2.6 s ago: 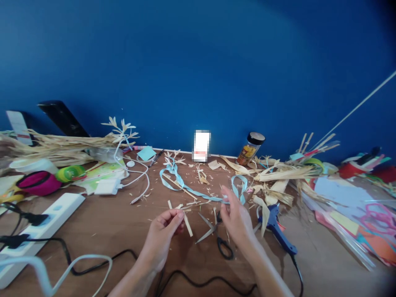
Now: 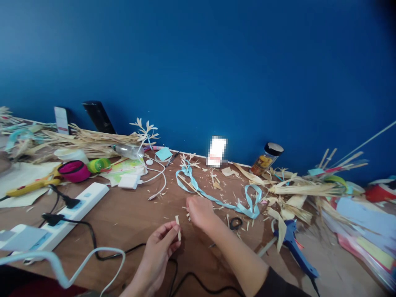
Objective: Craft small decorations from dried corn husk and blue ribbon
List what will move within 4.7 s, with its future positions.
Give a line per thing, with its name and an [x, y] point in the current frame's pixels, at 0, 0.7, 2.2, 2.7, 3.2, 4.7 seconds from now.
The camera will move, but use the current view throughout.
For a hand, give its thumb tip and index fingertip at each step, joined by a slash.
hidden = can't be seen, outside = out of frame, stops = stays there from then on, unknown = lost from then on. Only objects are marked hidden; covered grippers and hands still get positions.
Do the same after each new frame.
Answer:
small stack of corn husk strips: [178, 228] [185, 223] [196, 229] [198, 229] [198, 230] [190, 230]
left hand: [180, 226]/[178, 224] [187, 224]/[184, 221] [197, 231]/[197, 230] [201, 230]/[200, 235] [201, 231]/[200, 236] [191, 230]/[192, 233]
right hand: [188, 209]/[189, 209] [199, 220]/[196, 217] [199, 225]/[199, 228] [200, 224]/[201, 229] [199, 223]/[200, 228] [191, 221]/[192, 225]

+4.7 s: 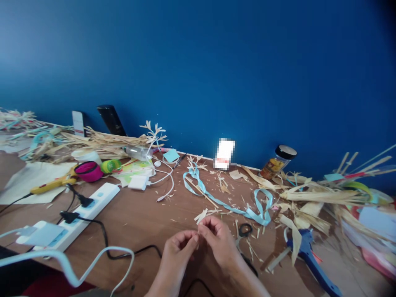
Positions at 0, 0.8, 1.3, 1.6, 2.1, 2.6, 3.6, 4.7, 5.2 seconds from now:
small stack of corn husk strips: [199, 234] [202, 215] [209, 211] [196, 205] [197, 205] [199, 207] [198, 205] [208, 215] [207, 216]
left hand: [199, 235]/[201, 238] [201, 220]/[205, 219] [203, 213]/[209, 214] [192, 208]/[197, 210] [193, 208]/[197, 210] [196, 209]/[200, 210] [199, 207]/[199, 209] [209, 218]/[209, 219] [209, 217]/[208, 221]
right hand: [200, 225]/[201, 230] [204, 214]/[207, 215] [215, 207]/[216, 207] [209, 210]/[206, 205] [209, 212]/[207, 214] [209, 213]/[207, 214] [216, 210]/[213, 209] [213, 213]/[210, 216] [210, 214]/[209, 215]

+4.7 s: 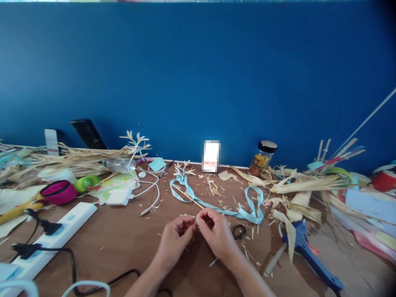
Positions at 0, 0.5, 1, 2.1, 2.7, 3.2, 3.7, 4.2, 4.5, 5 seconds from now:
small stack of corn husk strips: [196, 221] [194, 223] [194, 222] [193, 220] [195, 220] [196, 218] [195, 218] [196, 218] [196, 218] [177, 208]
left hand: [197, 225]/[198, 226] [197, 224]/[197, 229] [198, 224]/[199, 229] [198, 223]/[196, 232] [198, 223]/[199, 229] [197, 224]/[197, 226] [197, 224]/[196, 222] [198, 224]/[196, 221] [197, 223]/[198, 223] [177, 210]/[179, 212]
right hand: [200, 218]/[198, 222] [198, 220]/[197, 221] [198, 220]/[196, 223] [196, 221]/[195, 219] [197, 216]/[198, 218] [199, 215]/[199, 217] [198, 216]/[199, 216] [197, 218]/[200, 212] [197, 218]/[198, 213] [196, 214]/[194, 215]

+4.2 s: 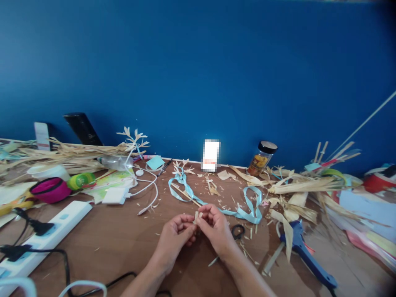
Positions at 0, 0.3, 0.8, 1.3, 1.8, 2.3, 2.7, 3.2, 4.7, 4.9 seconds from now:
small stack of corn husk strips: [196, 219] [196, 218] [176, 208] [174, 208] [184, 213] [190, 215] [195, 217] [191, 220] [189, 218] [188, 218]
short corn husk strip: hidden hidden [187, 220] [194, 212] [202, 208] [201, 214] [198, 215] [193, 225] [193, 220] [192, 220]
left hand: [198, 225]/[195, 221] [197, 224]/[197, 223] [177, 210]/[178, 212] [176, 210]/[175, 210] [186, 214]/[185, 215] [190, 216]/[190, 216] [192, 219]/[193, 220] [190, 220]/[193, 220] stops
right hand: [197, 218]/[199, 212] [197, 218]/[198, 213] [196, 215]/[194, 215] [198, 211]/[196, 214] [205, 210]/[204, 211] [203, 211]/[202, 214] [200, 215]/[199, 216] [192, 219]/[193, 218] stops

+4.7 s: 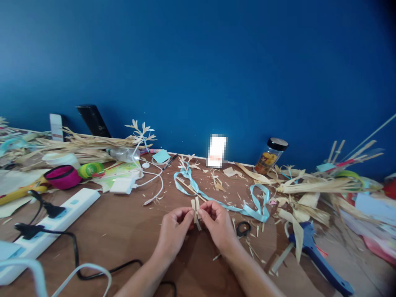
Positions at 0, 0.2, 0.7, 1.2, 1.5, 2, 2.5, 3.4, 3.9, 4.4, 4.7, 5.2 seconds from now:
small stack of corn husk strips: [194, 210] [193, 210] [196, 211] [196, 211] [196, 211] [194, 210] [193, 209] [181, 203] [181, 202] [184, 204] [193, 208] [193, 209]
short corn husk strip: hidden hidden hidden hidden hidden hidden hidden [195, 219] [193, 223] [196, 210] stops
left hand: [194, 211]/[198, 212] [193, 211]/[197, 211] [194, 213]/[197, 212] [195, 213]/[198, 213] [195, 213]/[198, 214] [194, 211]/[197, 214] [194, 210]/[195, 211] [183, 204]/[183, 206] [183, 204]/[183, 207] [187, 206]/[187, 208] [194, 210]/[195, 213] [195, 211]/[195, 213]
right hand: [200, 210]/[200, 211] [199, 211]/[199, 213] [198, 213]/[198, 215] [199, 212]/[199, 215] [199, 213]/[200, 216] [197, 213]/[197, 216] [198, 211]/[196, 218] [199, 224]/[200, 222] [203, 221]/[201, 223] [203, 214]/[200, 217] [200, 213]/[199, 209] [203, 212]/[200, 211]

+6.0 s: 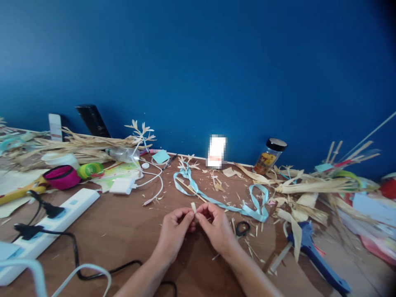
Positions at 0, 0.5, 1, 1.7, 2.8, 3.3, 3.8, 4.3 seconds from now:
small stack of corn husk strips: [194, 210] [195, 210] [195, 210] [193, 210] [197, 215] [199, 218] [180, 201] [183, 203]
left hand: [196, 213]/[198, 214] [196, 212]/[198, 215] [197, 213]/[198, 216] [195, 212]/[198, 212] [199, 215]/[200, 225] [199, 214]/[200, 220] [181, 203]/[183, 204] [185, 205]/[186, 207]
right hand: [199, 213]/[197, 215] [198, 215]/[198, 215] [197, 215]/[199, 215] [199, 216]/[191, 206] [201, 210]/[197, 207] [202, 206]/[200, 209] [199, 215]/[196, 215] [201, 209]/[198, 211]

